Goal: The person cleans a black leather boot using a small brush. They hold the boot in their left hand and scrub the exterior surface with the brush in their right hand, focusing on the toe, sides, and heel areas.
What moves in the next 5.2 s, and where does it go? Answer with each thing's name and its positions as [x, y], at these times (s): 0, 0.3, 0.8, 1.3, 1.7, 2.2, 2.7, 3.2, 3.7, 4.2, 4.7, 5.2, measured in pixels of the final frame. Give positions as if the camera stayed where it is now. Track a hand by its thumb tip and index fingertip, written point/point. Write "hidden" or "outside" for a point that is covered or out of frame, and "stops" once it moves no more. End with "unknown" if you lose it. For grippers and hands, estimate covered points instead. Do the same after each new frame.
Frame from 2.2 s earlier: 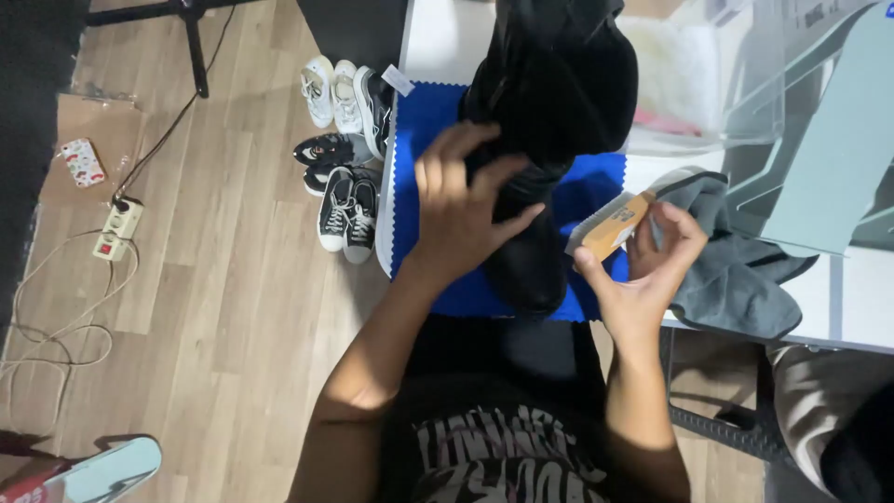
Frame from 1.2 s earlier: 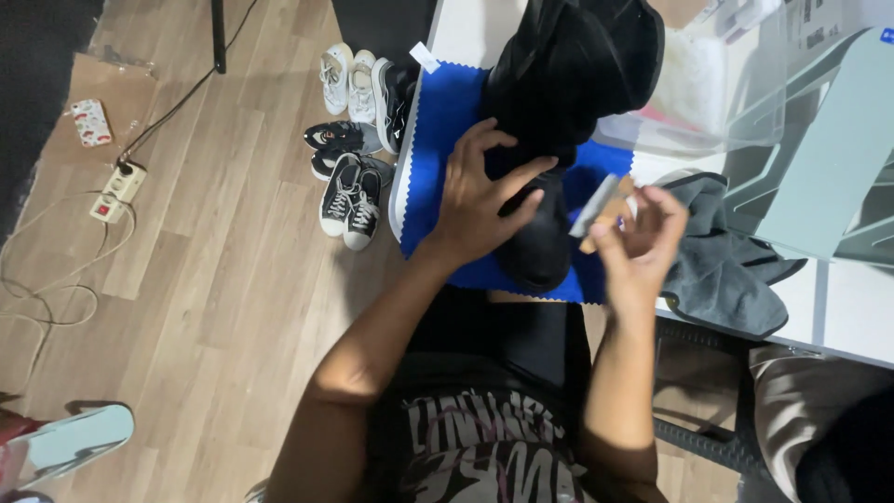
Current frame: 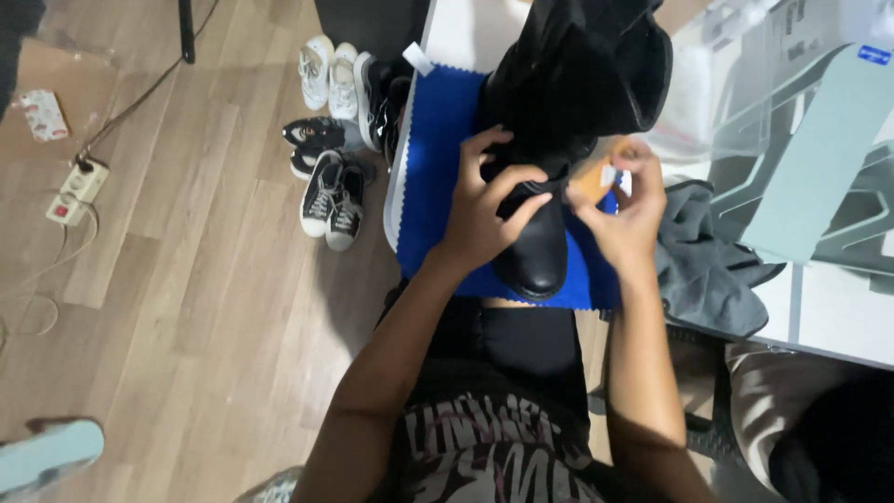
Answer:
black leather boot: [556, 133] [565, 130] [561, 127] [546, 124] [551, 126] [553, 118] [558, 129] [572, 178] [570, 167] [576, 152] [571, 147] [566, 149]
small wooden brush: [595, 175] [607, 176] [574, 169] [570, 198] [638, 243] [593, 258] [656, 281] [654, 259] [612, 245] [574, 233] [517, 252] [572, 272]
left hand: [547, 194]/[537, 180] [558, 171]/[550, 170] [546, 171]/[541, 166] [538, 171]/[529, 166] [500, 137]/[520, 123] [543, 16]/outside [524, 16]/[521, 5] [509, 149]/[488, 160] [507, 139]/[488, 135] [531, 145]/[519, 116] [531, 131]/[480, 158] [538, 158]/[493, 79]
right hand: [568, 189]/[617, 172] [577, 205]/[649, 169] [563, 185]/[609, 129] [550, 233]/[606, 162] [639, 272]/[687, 226] [596, 282]/[635, 243] [661, 308]/[705, 269] [622, 285]/[712, 263] [542, 245]/[637, 268] [527, 249]/[570, 244] [501, 268]/[516, 263] [547, 330]/[588, 280]

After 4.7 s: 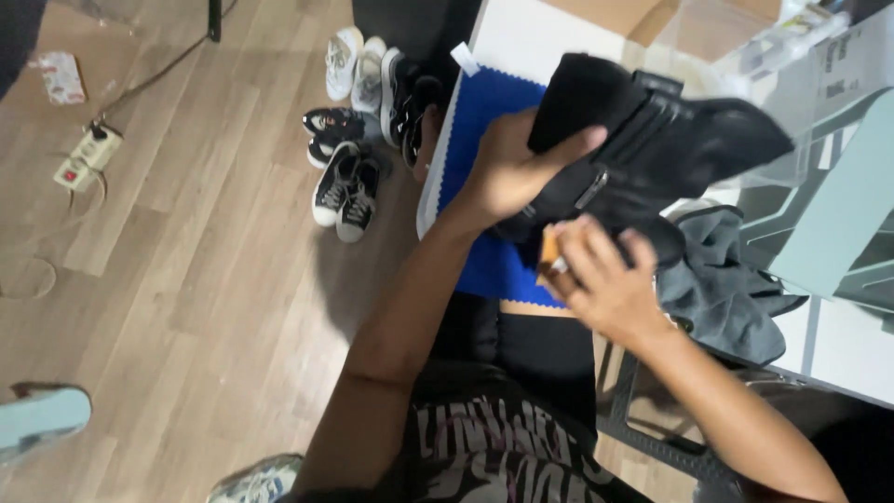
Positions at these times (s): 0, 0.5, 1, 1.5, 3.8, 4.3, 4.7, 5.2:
black leather boot: [636, 156] [630, 158] [653, 169] [635, 175] hidden hidden hidden [675, 177]
small wooden brush: [556, 257] [615, 281] [679, 312] [583, 292] [544, 286] [539, 289] [543, 279] [681, 275]
left hand: [597, 136]/[538, 159] [599, 165]/[562, 81] [576, 222]/[649, 130] [652, 152]/[665, 69] unknown
right hand: [537, 271]/[556, 268] [583, 337]/[633, 291] [620, 359]/[728, 331] [560, 332]/[583, 295] [537, 342]/[544, 290] [526, 340]/[548, 300] [539, 344]/[541, 280] [643, 303]/[701, 285]

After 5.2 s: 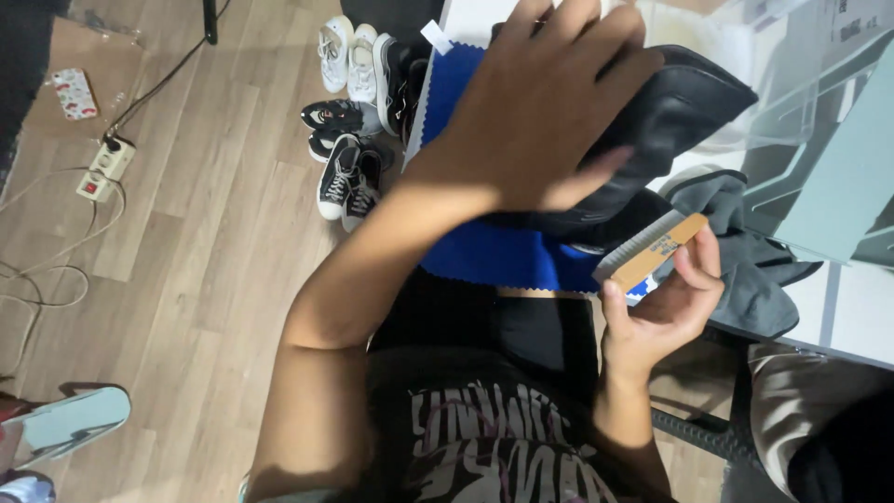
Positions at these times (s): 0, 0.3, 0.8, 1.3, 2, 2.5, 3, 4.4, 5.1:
black leather boot: [636, 147] [638, 161] [607, 160] [607, 186] [612, 178] [573, 141] [535, 125] [607, 161] [607, 169]
small wooden brush: [652, 251] [627, 226] [651, 202] [739, 146] [866, 128] [594, 233] [531, 171] [693, 174] [712, 191]
left hand: [624, 155]/[646, 61] [700, 116]/[620, 119] [697, 127]/[610, 134] [750, 101]/[604, 106] [695, 94]/[589, 101] [577, 68]/[584, 75] [574, 53]/[589, 62] [594, 131]/[586, 60] [614, 152]/[596, 71]
right hand: [612, 282]/[675, 261] [549, 250]/[631, 239] [571, 236]/[658, 205] [698, 135]/[789, 129] [797, 106]/[879, 131] [530, 277]/[597, 248] [516, 205]/[551, 217] [638, 226]/[741, 97] [643, 234]/[770, 113]

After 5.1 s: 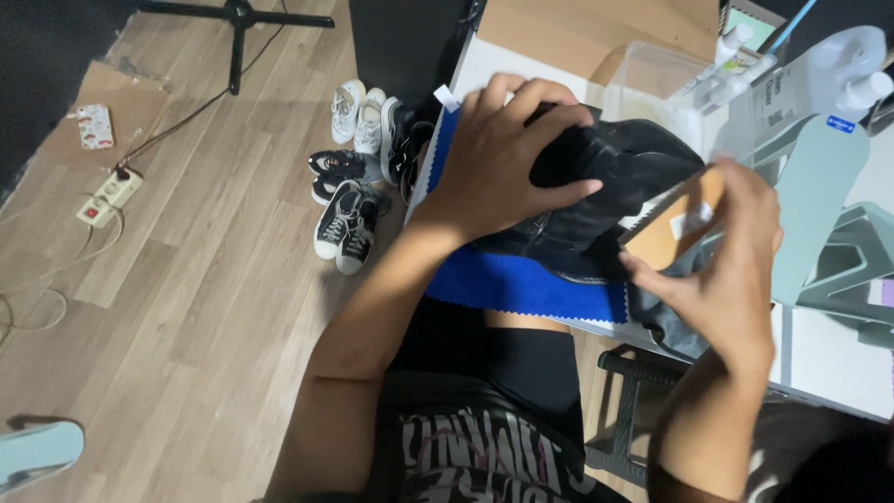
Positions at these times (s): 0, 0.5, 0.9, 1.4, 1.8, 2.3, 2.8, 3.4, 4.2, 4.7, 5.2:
black leather boot: [594, 198] [601, 217] [606, 213] [595, 224] [560, 191] [633, 230] [601, 236] [570, 204] [541, 219] [548, 175] [544, 163]
small wooden brush: [675, 221] [739, 181] [768, 204] [704, 226] [749, 302] [804, 349] [739, 319] [567, 279] [630, 186] [586, 209] [567, 222]
left hand: [599, 186]/[585, 125] [675, 151]/[590, 185] [680, 162]/[599, 196] [695, 204]/[628, 203] [683, 144]/[658, 170] [666, 89]/[619, 104] [647, 181]/[625, 173] [586, 171]/[541, 180] [522, 151]/[485, 170] [563, 144]/[522, 164] [561, 126]/[508, 159]
right hand: [623, 255]/[712, 163] [688, 183]/[758, 195] [708, 200]/[809, 210] [658, 219]/[736, 225] [733, 309]/[790, 324] [788, 363]/[849, 375] [722, 341]/[788, 332] [529, 336]/[594, 267] [571, 218]/[656, 170] [523, 240]/[613, 186] [525, 248]/[589, 210]

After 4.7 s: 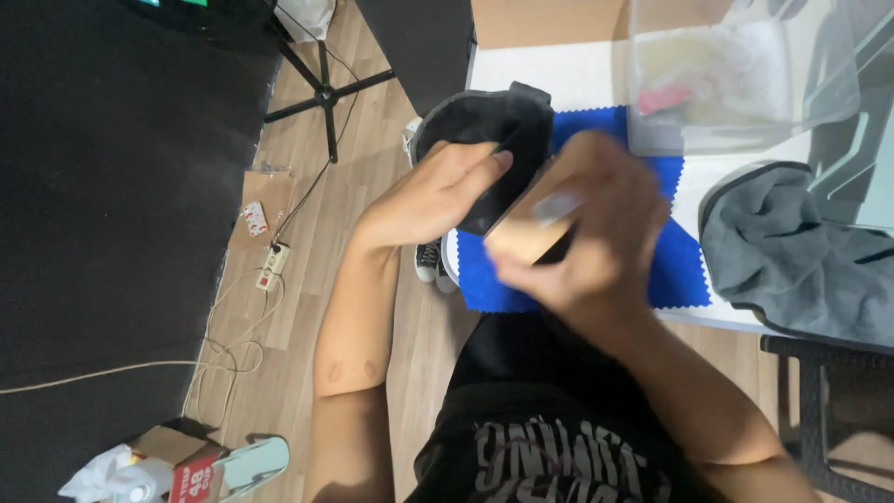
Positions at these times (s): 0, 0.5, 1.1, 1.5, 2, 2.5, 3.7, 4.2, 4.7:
black leather boot: [500, 189] [487, 181] [474, 179] [507, 229] [459, 231] [482, 234] [455, 218] [468, 223] [464, 217]
small wooden brush: [542, 212] [504, 236] [498, 197] [666, 204] [727, 277] [638, 272] [483, 233] [574, 137] [504, 246]
left hand: [506, 156]/[471, 186] [485, 145]/[455, 186] [455, 149]/[459, 207] [502, 191]/[453, 201] [450, 170]/[395, 198] [469, 211]/[463, 216] [443, 184]/[439, 197] stops
right hand: [494, 255]/[555, 184] [473, 269]/[518, 220] [463, 236]/[506, 207] [633, 252]/[739, 195] [703, 310]/[795, 278] [612, 311]/[691, 263] [460, 258]/[507, 197] [524, 171]/[599, 112] [489, 298]/[516, 263]

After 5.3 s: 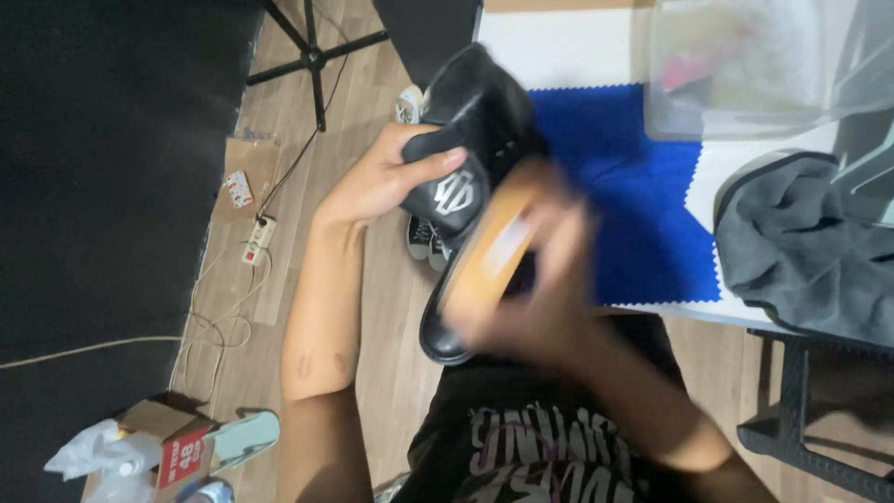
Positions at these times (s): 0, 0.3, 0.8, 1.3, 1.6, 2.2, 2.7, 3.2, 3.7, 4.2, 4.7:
small wooden brush: [496, 249] [506, 304] [557, 161] [582, 152] [505, 297] [501, 256] [500, 269] [494, 298] [543, 175] [438, 400] [573, 284]
left hand: [464, 158]/[455, 170] [451, 152]/[446, 165] [459, 158]/[451, 171] [462, 159]/[456, 173] [453, 159]/[438, 176] [448, 152]/[440, 165] [437, 153]/[434, 163] [447, 153]/[444, 162] [473, 165]/[452, 186] [481, 166]/[434, 185] [480, 89]/[406, 103]
right hand: [474, 294]/[505, 247] [469, 378]/[506, 283] [516, 227]/[597, 133] [537, 225]/[620, 128] [487, 390]/[514, 321] [484, 294]/[520, 250] [480, 322]/[522, 254] [482, 333]/[518, 261] [467, 254]/[508, 202] [447, 451]/[439, 381] [547, 341]/[609, 267]

